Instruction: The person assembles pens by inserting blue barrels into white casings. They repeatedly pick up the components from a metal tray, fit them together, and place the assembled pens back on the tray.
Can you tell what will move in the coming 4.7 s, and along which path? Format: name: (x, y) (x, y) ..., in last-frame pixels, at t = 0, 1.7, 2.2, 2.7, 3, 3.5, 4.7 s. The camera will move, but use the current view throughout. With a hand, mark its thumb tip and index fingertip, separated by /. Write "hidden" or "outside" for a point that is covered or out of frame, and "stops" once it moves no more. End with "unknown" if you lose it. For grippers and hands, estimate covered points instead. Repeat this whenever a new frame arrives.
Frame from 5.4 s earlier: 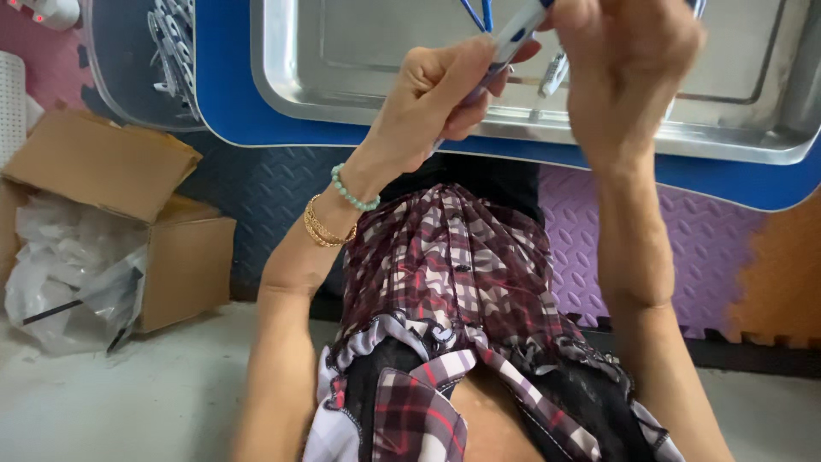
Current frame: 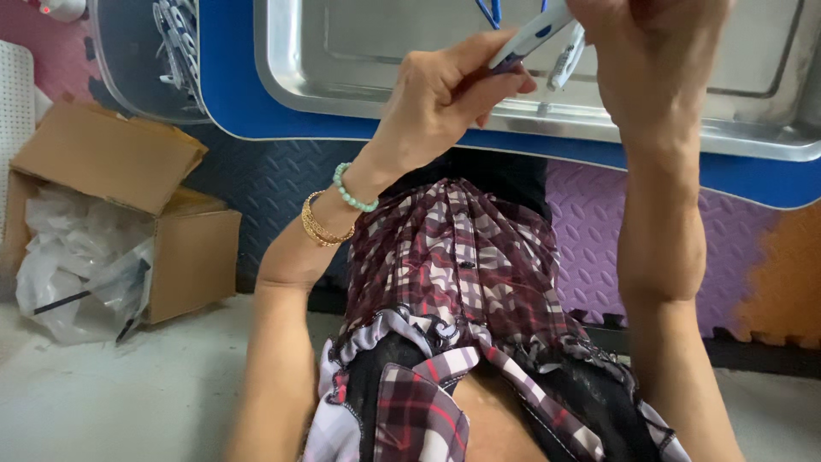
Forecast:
white and blue pen casing: (520, 46) (497, 54) (505, 63) (541, 72) (557, 107) (553, 134) (584, 97)
left hand: (515, 84)/(530, 40) (494, 45)/(535, 53) (496, 46)/(530, 82) (525, 65)/(532, 108) (539, 95)/(592, 127) (537, 138)/(573, 138) (559, 111)/(589, 88)

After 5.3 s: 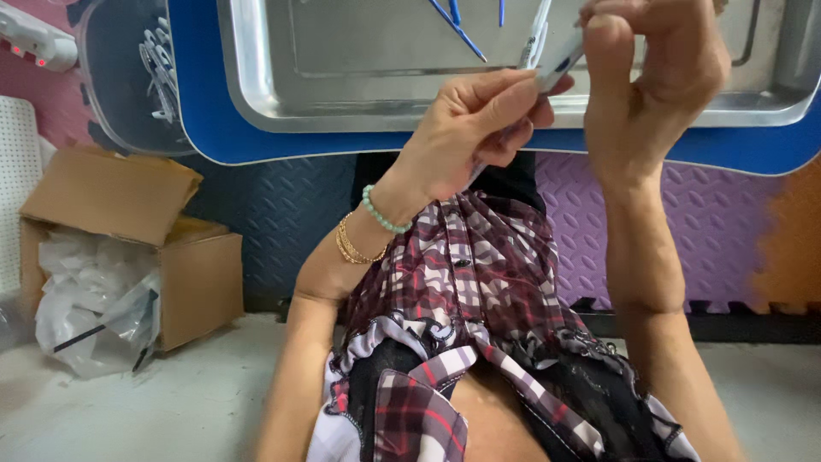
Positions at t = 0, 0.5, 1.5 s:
white and blue pen casing: (541, 90) (523, 80) (522, 74)
left hand: (527, 90)/(563, 87) (514, 78)/(558, 77) (520, 117)/(534, 75)
right hand: (610, 19)/(604, 28) (609, 22)/(593, 12) (570, 17)/(557, 33)

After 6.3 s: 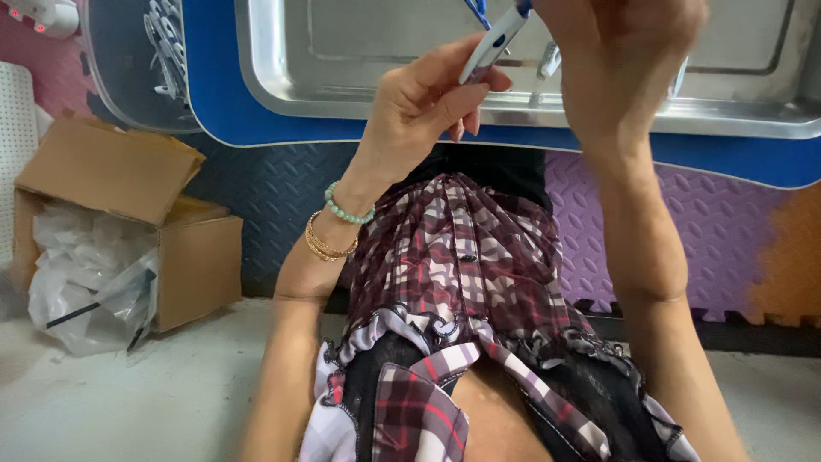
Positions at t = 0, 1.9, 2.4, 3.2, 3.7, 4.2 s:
white and blue pen casing: (482, 59) (592, 48) (575, 52) (558, 59) (543, 65) (529, 58)
left hand: (477, 95)/(490, 41) (579, 88)/(585, 56) (565, 90)/(572, 55) (548, 99)/(553, 63) (536, 101)/(536, 67) (513, 91)/(529, 56)

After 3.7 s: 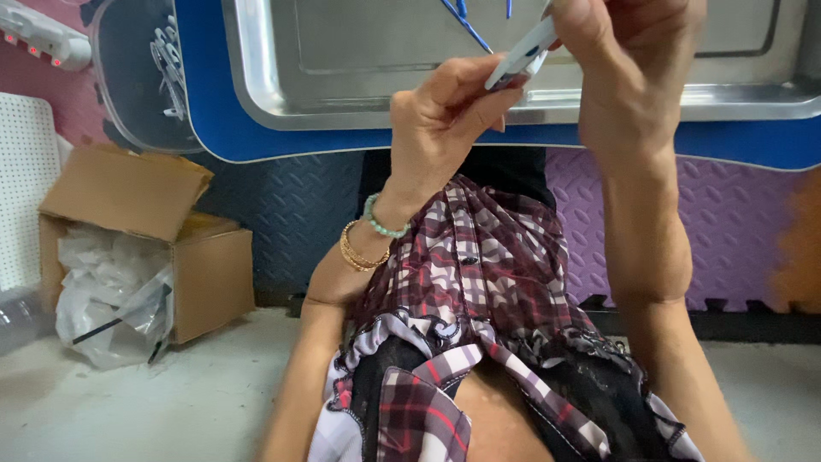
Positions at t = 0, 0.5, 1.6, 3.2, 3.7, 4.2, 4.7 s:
white and blue pen casing: (516, 64) (503, 58) (490, 84) hidden (456, 7) (480, 88) (474, 108)
left hand: (513, 99)/(510, 66) (490, 91)/(503, 56) (471, 88)/(509, 93) (423, 11)/outside (455, 46)/outside (468, 104)/(493, 54) (475, 101)/(512, 84)

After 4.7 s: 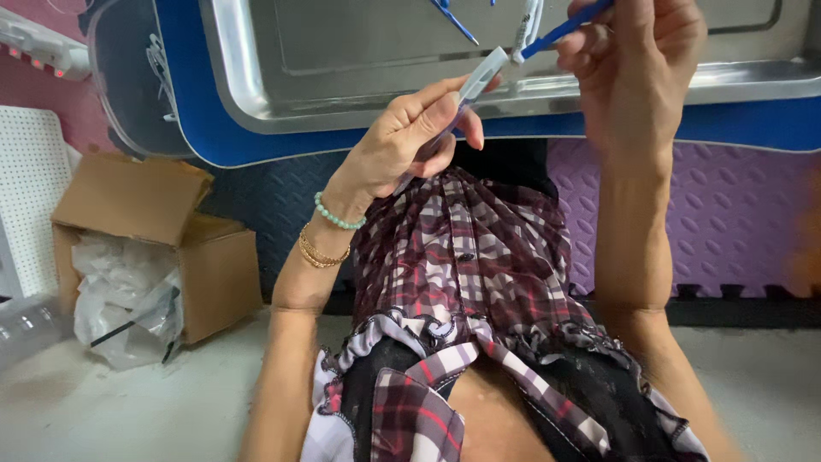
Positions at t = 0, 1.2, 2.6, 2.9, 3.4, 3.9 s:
white and blue pen casing: (455, 109) (455, 113) (452, 105) (443, 101) (380, 67) (65, 134)
blue pen barrel: (567, 27) (531, 36) (498, 45) (484, 41) (398, 12) hidden
left hand: (455, 103)/(495, 81) (455, 106)/(494, 94) (446, 104)/(486, 88) (439, 95)/(482, 78) (361, 90)/(405, 74) (25, 116)/(72, 123)
right hand: (634, 2)/outside (570, 5)/outside (505, 19)/(522, 10) (498, 44)/(488, 37) (508, 33)/outside (476, 33)/(474, 17)

